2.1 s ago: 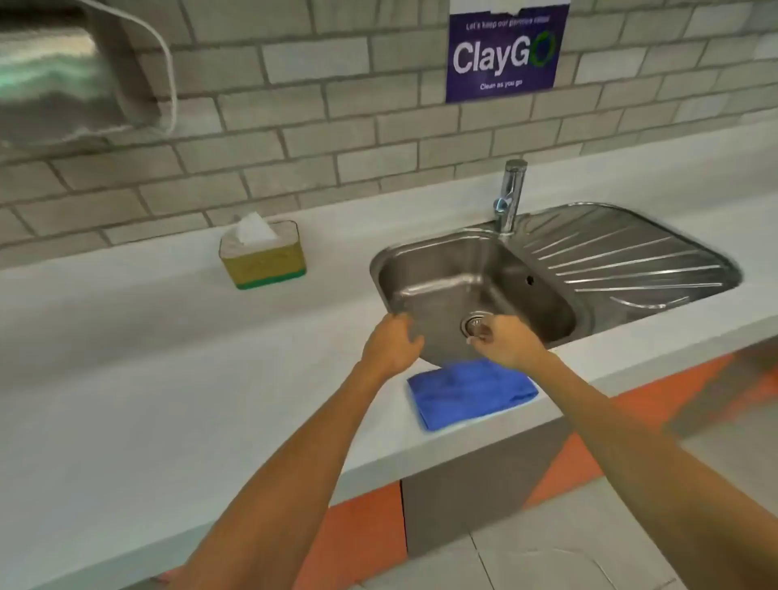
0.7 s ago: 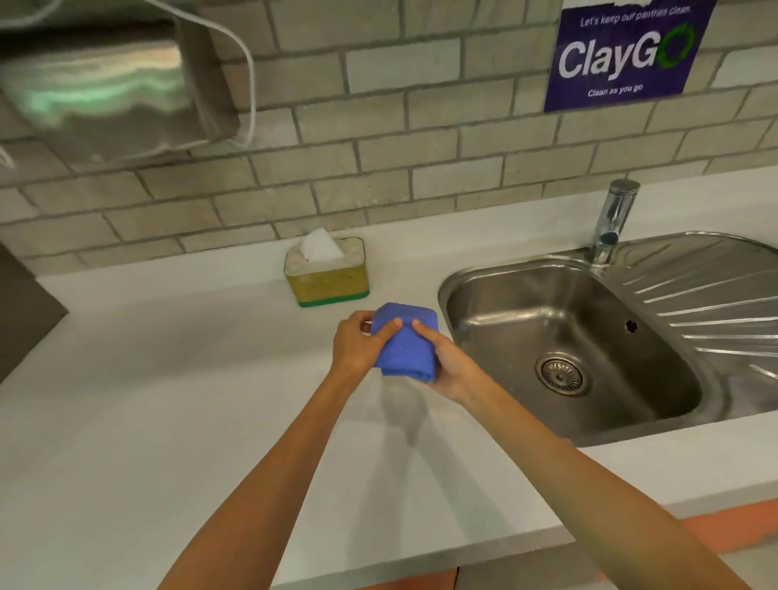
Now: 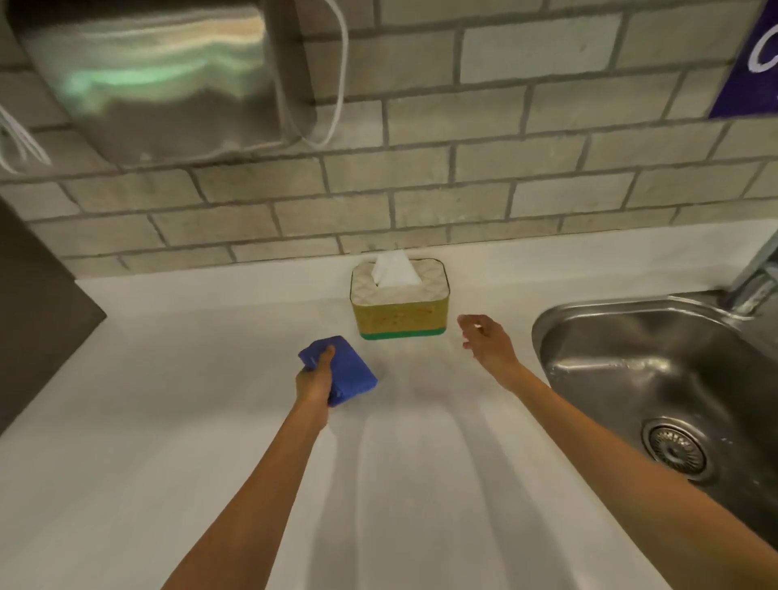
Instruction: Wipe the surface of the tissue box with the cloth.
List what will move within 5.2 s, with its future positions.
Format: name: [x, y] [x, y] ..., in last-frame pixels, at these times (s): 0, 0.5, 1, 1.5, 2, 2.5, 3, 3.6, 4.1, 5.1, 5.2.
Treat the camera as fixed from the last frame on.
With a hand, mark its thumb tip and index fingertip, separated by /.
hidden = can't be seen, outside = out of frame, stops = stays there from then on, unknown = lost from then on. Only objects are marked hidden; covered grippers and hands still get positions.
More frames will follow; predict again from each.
blue cloth: [340, 369] [340, 295] [344, 322] [340, 341] [344, 327] [370, 339] [371, 336] [376, 344] [379, 355] [395, 354] [396, 375]
yellow and green tissue box: [400, 299] [402, 297] [412, 329] [416, 374] [416, 363] [423, 361] [424, 361] [419, 365] [414, 364] [408, 364] [408, 364]
left hand: [330, 349]/[332, 363] [348, 293]/[345, 297] [354, 318]/[349, 323] [348, 332]/[345, 349] [351, 319]/[346, 339] [376, 341]/[360, 317] [378, 335]/[342, 316] [380, 342]/[360, 320] [396, 355]/[380, 333] [421, 361]/[410, 340] [416, 382]/[406, 355]
right hand: [458, 315]/[458, 321] [443, 298]/[444, 289] [456, 325]/[462, 320] [467, 345]/[482, 334] [466, 328]/[470, 320] [454, 323]/[461, 317] [450, 326]/[458, 345] [443, 332]/[460, 323] [443, 333]/[463, 322] [439, 335]/[459, 325] [439, 337]/[459, 328]

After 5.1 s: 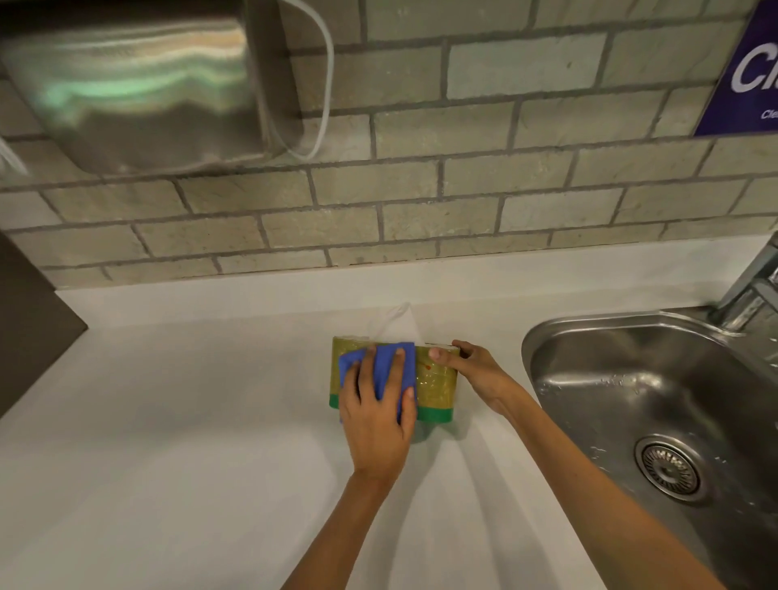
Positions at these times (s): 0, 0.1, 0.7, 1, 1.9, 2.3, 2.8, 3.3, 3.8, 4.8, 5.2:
blue cloth: [378, 371] [378, 392] [363, 369] [399, 368] [408, 384] [396, 377] [353, 357] [358, 391] [331, 405] [345, 386] [352, 391]
yellow and green tissue box: [394, 380] [394, 380] [398, 376] [395, 375] [389, 370] [386, 368] [392, 371] [380, 361] [373, 369] [406, 366] [409, 367]
left hand: [404, 378]/[395, 356] [399, 400]/[391, 371] [371, 370]/[356, 344] [425, 369]/[412, 350] [435, 388]/[420, 360] [418, 377]/[404, 353] [376, 354]/[358, 333] [355, 393]/[335, 371] [361, 390]/[316, 397] [365, 372]/[344, 350] [367, 380]/[341, 355]
right hand: [425, 350]/[448, 339] [425, 352]/[447, 342] [434, 346]/[432, 356] [433, 342]/[441, 351] [426, 339]/[439, 348] [421, 345]/[445, 346] [422, 351]/[444, 347] [402, 363]/[413, 346] [382, 419]/[412, 374] [465, 342]/[466, 328] [460, 354]/[453, 353]

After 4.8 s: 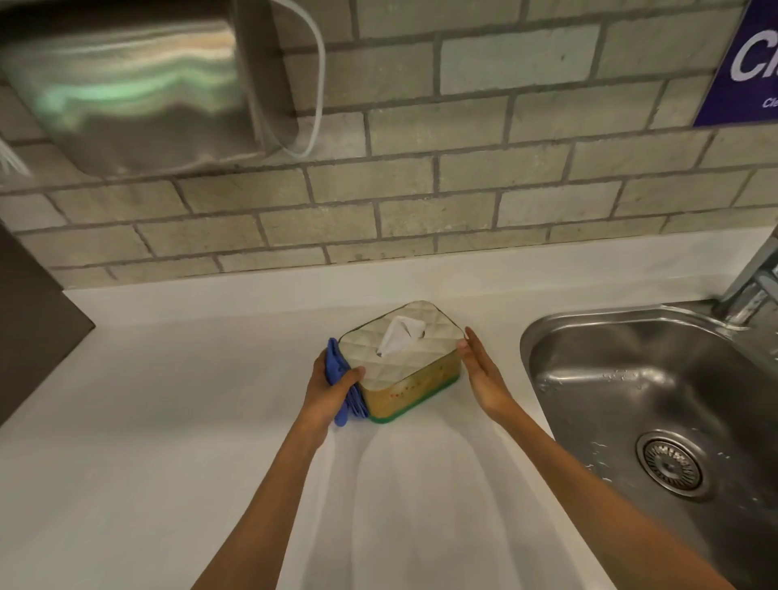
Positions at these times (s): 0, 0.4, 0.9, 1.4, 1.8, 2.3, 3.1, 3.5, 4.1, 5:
blue cloth: [343, 382] [349, 386] [328, 414] [335, 361] [346, 383] [361, 384] [365, 355] [357, 363] [381, 353] [400, 355]
yellow and green tissue box: [402, 361] [406, 363] [406, 399] [405, 391] [407, 387] [402, 378] [402, 373] [399, 370] stops
left hand: [362, 368]/[341, 347] [363, 375]/[339, 351] [344, 354]/[350, 369] [314, 341]/[338, 337] [365, 398]/[356, 362] [388, 400]/[388, 364] [385, 349]/[372, 323] [370, 352]/[343, 327] [409, 351]/[391, 322] [426, 355]/[409, 329]
right hand: [461, 338]/[463, 324] [456, 350]/[450, 349] [453, 361]/[465, 354] [446, 350]/[429, 359] [441, 346]/[427, 358] [437, 340]/[426, 357] [446, 339]/[437, 358] [439, 341]/[442, 357] [440, 339]/[442, 358] [445, 339]/[428, 361]

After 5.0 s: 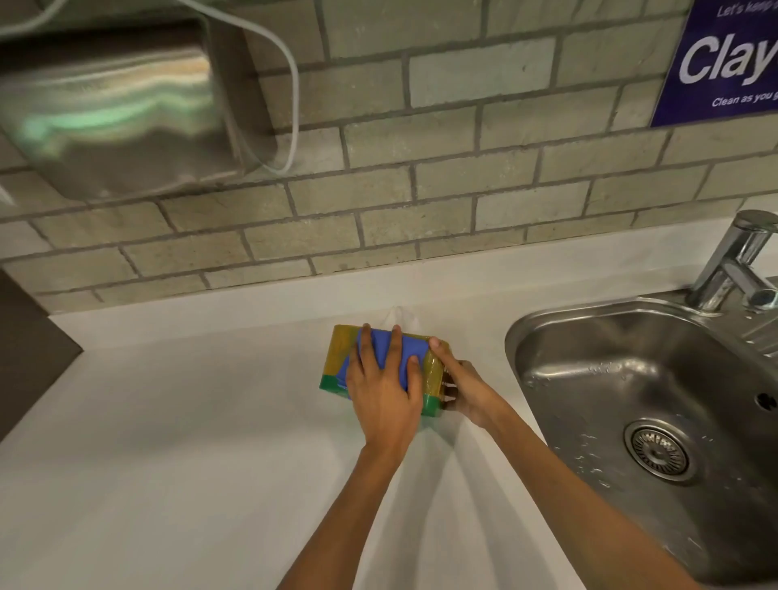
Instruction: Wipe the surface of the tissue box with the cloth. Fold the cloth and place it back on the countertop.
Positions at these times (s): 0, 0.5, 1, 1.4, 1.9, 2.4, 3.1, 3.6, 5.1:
blue cloth: [385, 359] [374, 367] [387, 380] [356, 379] [396, 380] [328, 372] [337, 410] [393, 420] [655, 568]
yellow and green tissue box: [384, 370] [380, 367] [379, 368] [384, 367] [391, 350] [369, 349] [360, 353] stops
left hand: [410, 356]/[393, 333] [399, 360]/[382, 342] [413, 371]/[402, 351] [363, 373]/[346, 347] [402, 374]/[383, 344] [353, 352]/[321, 364] [310, 388]/[337, 388] [389, 418]/[399, 417] outside
right hand: [427, 340]/[414, 364] [424, 340]/[422, 373] [423, 339]/[424, 375] [428, 342]/[429, 373] [413, 341]/[443, 340] [382, 382]/[405, 356] [362, 407]/[374, 379] [397, 432]/[391, 429] outside

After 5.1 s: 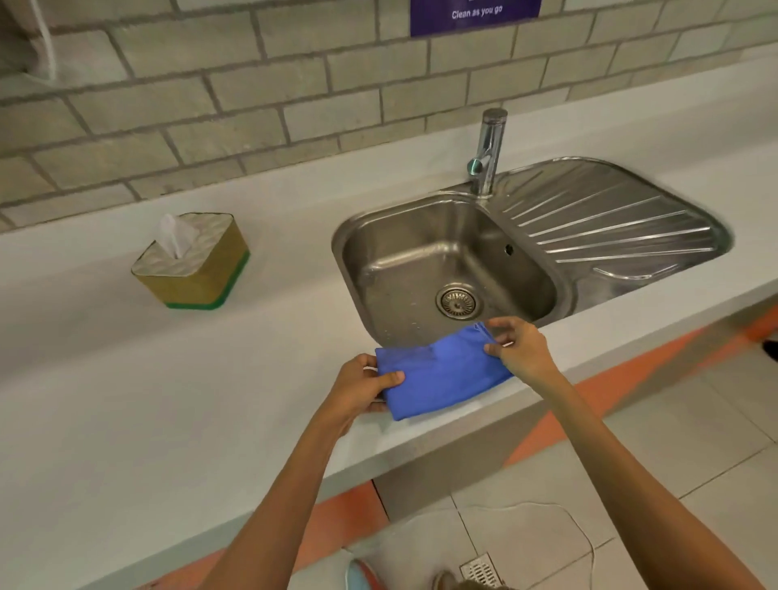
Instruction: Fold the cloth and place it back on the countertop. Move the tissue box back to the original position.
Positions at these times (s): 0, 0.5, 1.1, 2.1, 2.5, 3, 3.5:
blue cloth: [442, 371] [444, 377] [446, 390] [446, 390] hidden hidden hidden
yellow and green tissue box: [192, 262] [192, 262] [192, 262] [193, 260] [211, 251] [208, 231] [208, 228]
left hand: [404, 373]/[389, 365] [415, 387]/[380, 355] [342, 307]/[332, 313] [188, 265]/[173, 286] [169, 259]/[169, 261] [144, 220]/[152, 232] [144, 216]/[153, 227]
right hand: [484, 349]/[489, 328] [493, 356]/[499, 334] [414, 282]/[417, 280] [238, 220]/[254, 222] [231, 227]/[248, 219] [224, 226]/[246, 214] [220, 224]/[245, 211]

